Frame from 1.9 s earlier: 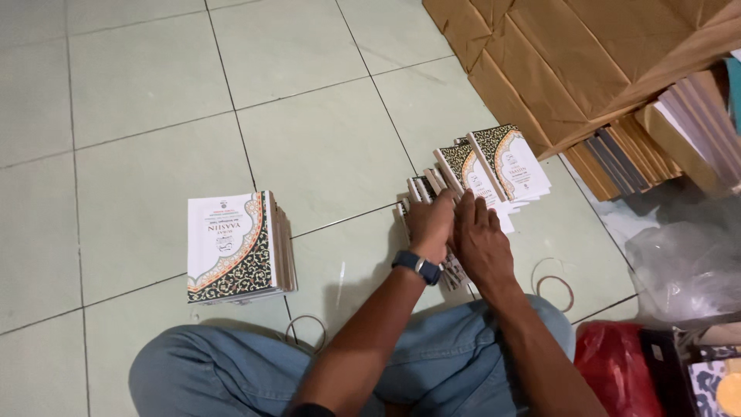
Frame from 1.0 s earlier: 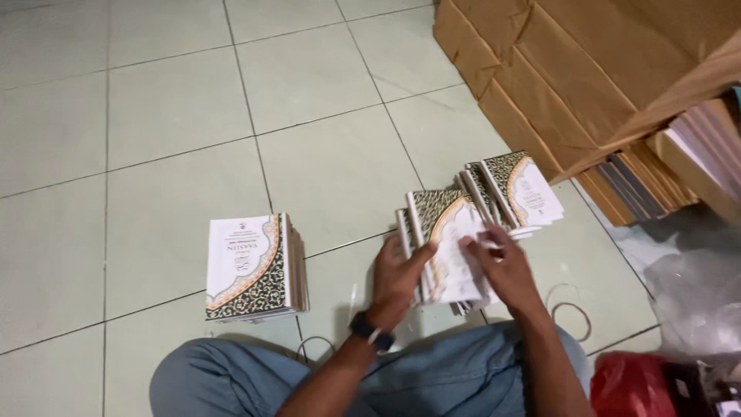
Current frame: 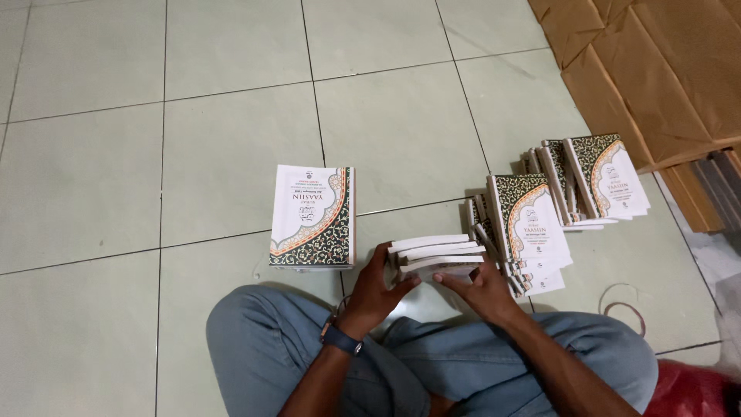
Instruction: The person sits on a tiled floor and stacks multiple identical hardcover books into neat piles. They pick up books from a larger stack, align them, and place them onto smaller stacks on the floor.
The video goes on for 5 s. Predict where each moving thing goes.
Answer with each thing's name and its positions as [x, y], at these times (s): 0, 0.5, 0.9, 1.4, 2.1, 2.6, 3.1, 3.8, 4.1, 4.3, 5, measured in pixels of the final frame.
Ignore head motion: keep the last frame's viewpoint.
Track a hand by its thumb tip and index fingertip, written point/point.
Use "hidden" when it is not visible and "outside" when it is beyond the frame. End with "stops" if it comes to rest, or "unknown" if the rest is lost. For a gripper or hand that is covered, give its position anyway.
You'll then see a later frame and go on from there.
bunch of Yaasiin books: [437, 256] [435, 267] [433, 248] [408, 232] [401, 223] stops
bunch of Yaasiin books: [528, 220] [528, 220] [528, 220] [528, 220] [528, 220] [526, 213] [529, 211] [510, 228] [448, 230] [435, 228] [434, 240]
left hand: [420, 284]/[399, 246] [422, 297]/[392, 243] [419, 267]/[402, 235] [391, 234]/[379, 225] [436, 272]/[438, 262] [508, 237]/[501, 224] [519, 214]/[496, 213] [499, 231]/[489, 227] [430, 255]/[423, 223] [414, 257]/[406, 221] [415, 256]/[405, 228]
right hand: [439, 287]/[469, 282] [444, 294]/[461, 243] [437, 270]/[461, 245] [412, 226]/[421, 225] [455, 230]/[470, 209] [519, 248]/[528, 226] [538, 248]/[537, 227] [519, 245]/[553, 226] [466, 260]/[471, 238] [432, 250]/[445, 235] [440, 255]/[445, 219]

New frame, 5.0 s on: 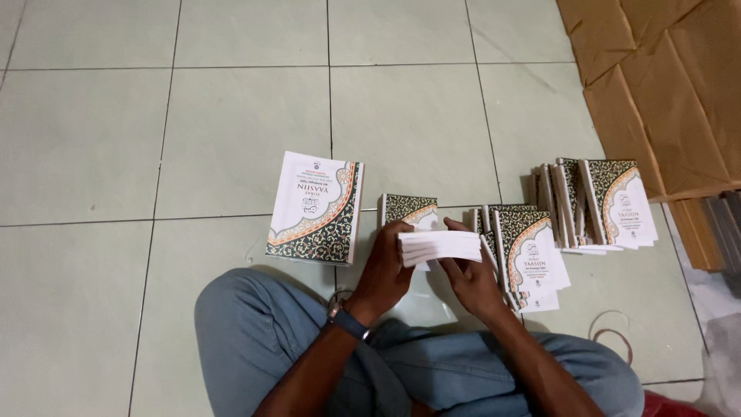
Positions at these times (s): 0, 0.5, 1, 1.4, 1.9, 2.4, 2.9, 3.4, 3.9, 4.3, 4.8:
bunch of Yaasiin books: [439, 247] [437, 243] [447, 238] [431, 247] [414, 233] [411, 231] [412, 221] stops
bunch of Yaasiin books: [528, 249] [528, 249] [528, 249] [528, 249] [528, 249] [528, 249] [523, 249] [531, 258] [493, 242] [439, 224] [437, 229]
left hand: [418, 261]/[411, 232] [417, 264]/[410, 235] [424, 263]/[385, 238] [423, 256]/[410, 239] [405, 234]/[391, 222] [399, 235]/[380, 221] [515, 281]/[494, 255] [536, 269]/[505, 258] [455, 271]/[452, 233] [431, 262]/[401, 206] [427, 270]/[389, 208]
right hand: [442, 263]/[452, 227] [440, 271]/[463, 209] [458, 260]/[475, 233] [452, 266]/[455, 266] [421, 244]/[430, 255] [421, 243]/[435, 242] [545, 263]/[565, 277] [532, 260]/[544, 273] [483, 279]/[488, 281] [434, 261]/[456, 209] [433, 275]/[443, 233]

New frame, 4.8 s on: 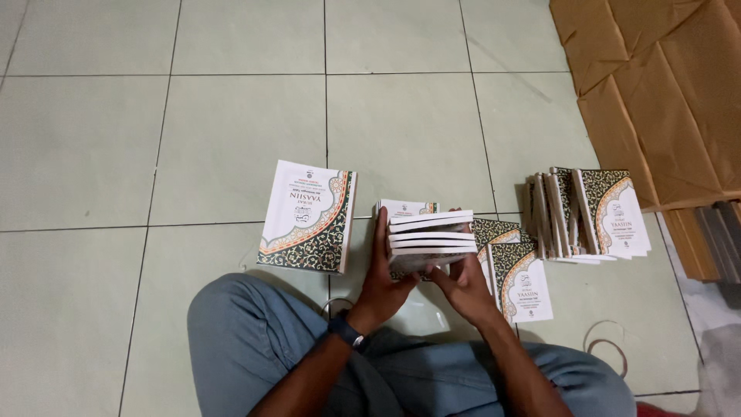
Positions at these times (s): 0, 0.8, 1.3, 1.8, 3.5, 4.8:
bunch of Yaasiin books: [432, 237] [428, 246] [428, 234] [419, 233] [414, 236] [414, 236]
bunch of Yaasiin books: [520, 281] [520, 281] [520, 281] [520, 281] [520, 281] [516, 258]
left hand: [421, 279]/[384, 216] [402, 273]/[392, 230] [410, 261]/[392, 224] [408, 255]/[393, 237] [402, 271]/[387, 254] [526, 275]/[481, 254]
right hand: [427, 283]/[437, 241] [432, 271]/[460, 231] [437, 253]/[450, 234] [433, 246]/[439, 234] [467, 231]/[457, 243] [521, 273]/[533, 280]

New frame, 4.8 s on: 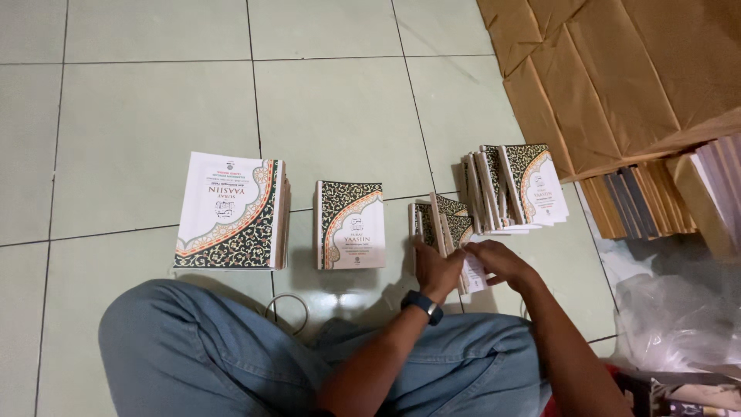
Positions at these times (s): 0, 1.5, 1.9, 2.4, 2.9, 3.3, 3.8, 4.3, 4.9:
bunch of Yaasiin books: [455, 237] [469, 243] [468, 244] [466, 245] [387, 232] [418, 288] [406, 240] [371, 220] [359, 221]
left hand: [464, 253]/[423, 237] [451, 266]/[440, 238] [438, 273]/[426, 234] [454, 278]/[435, 256] [376, 248]/[354, 216] [387, 333]/[414, 289] [360, 299]/[321, 257] [340, 248]/[332, 233] [328, 242]/[322, 233]
right hand: [459, 251]/[473, 256] [477, 264]/[481, 232] [474, 267]/[480, 234] [486, 251]/[484, 238] [413, 226]/[413, 229] [425, 327]/[409, 254] [422, 284]/[438, 240] [380, 242]/[390, 236] [369, 240]/[382, 238]

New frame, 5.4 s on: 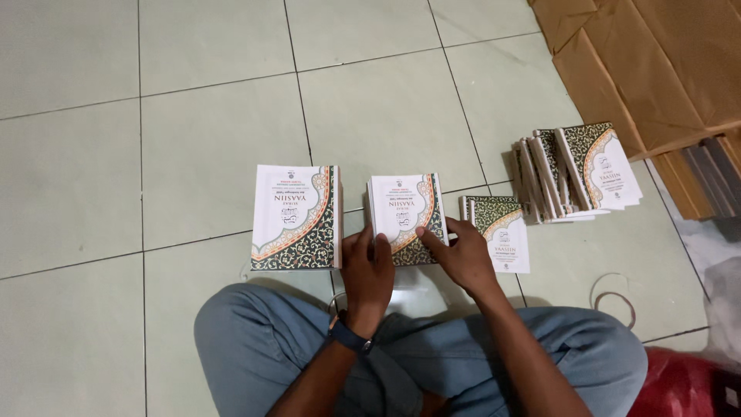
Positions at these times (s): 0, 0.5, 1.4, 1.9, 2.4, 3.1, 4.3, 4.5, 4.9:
bunch of Yaasiin books: [408, 219] [404, 222] [404, 235] [404, 235] [404, 235] [404, 235] [404, 235] hidden hidden
bunch of Yaasiin books: [496, 234] [496, 234] [496, 234] [493, 233] [481, 238] [517, 251] [449, 223] [417, 219] [415, 220]
left hand: [383, 246]/[374, 231] [390, 242]/[362, 220] [434, 289]/[431, 259] [487, 256]/[457, 238] [472, 265]/[460, 250] [501, 274]/[486, 256] [434, 235]/[400, 198] [405, 232]/[376, 203] [402, 236]/[376, 204]
right hand: [423, 238]/[435, 234] [420, 228]/[429, 232] [513, 248]/[528, 253] [485, 249]/[513, 252] [488, 254]/[505, 240] [521, 271]/[518, 247] [455, 230]/[461, 211] [423, 222]/[435, 198] [420, 224]/[435, 203]

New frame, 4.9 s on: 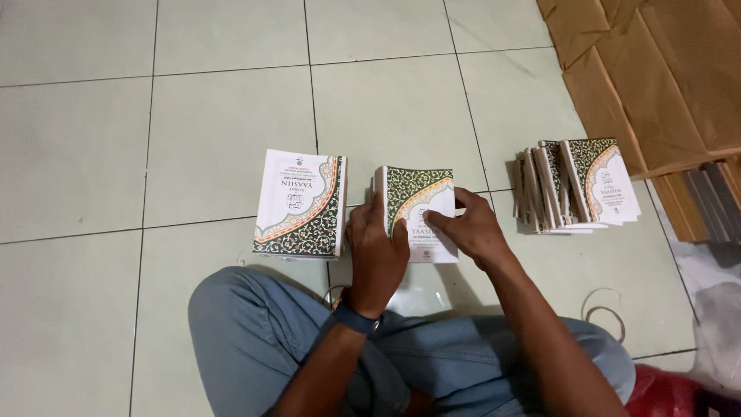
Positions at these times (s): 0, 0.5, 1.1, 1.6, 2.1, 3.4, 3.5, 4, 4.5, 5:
bunch of Yaasiin books: [600, 181] [600, 181] [600, 181] [600, 181] [600, 181] [597, 174] [597, 176] [611, 168] [595, 182] [537, 270]
left hand: [405, 230]/[381, 197] [397, 230]/[379, 196] [394, 227]/[374, 193] [417, 274]/[392, 241] [414, 263]/[374, 229] [533, 277]/[542, 249] [536, 274]/[543, 248] [613, 184]/[583, 180] [604, 181]/[566, 183] [522, 283]/[518, 261]
right hand: [423, 220]/[439, 201] [425, 219]/[452, 197] [419, 214]/[449, 199] [505, 271]/[514, 254] [483, 259]/[480, 253] [562, 198]/[598, 193] [565, 200]/[589, 197] [599, 209]/[624, 177] [595, 225]/[626, 199] [531, 284]/[528, 266]

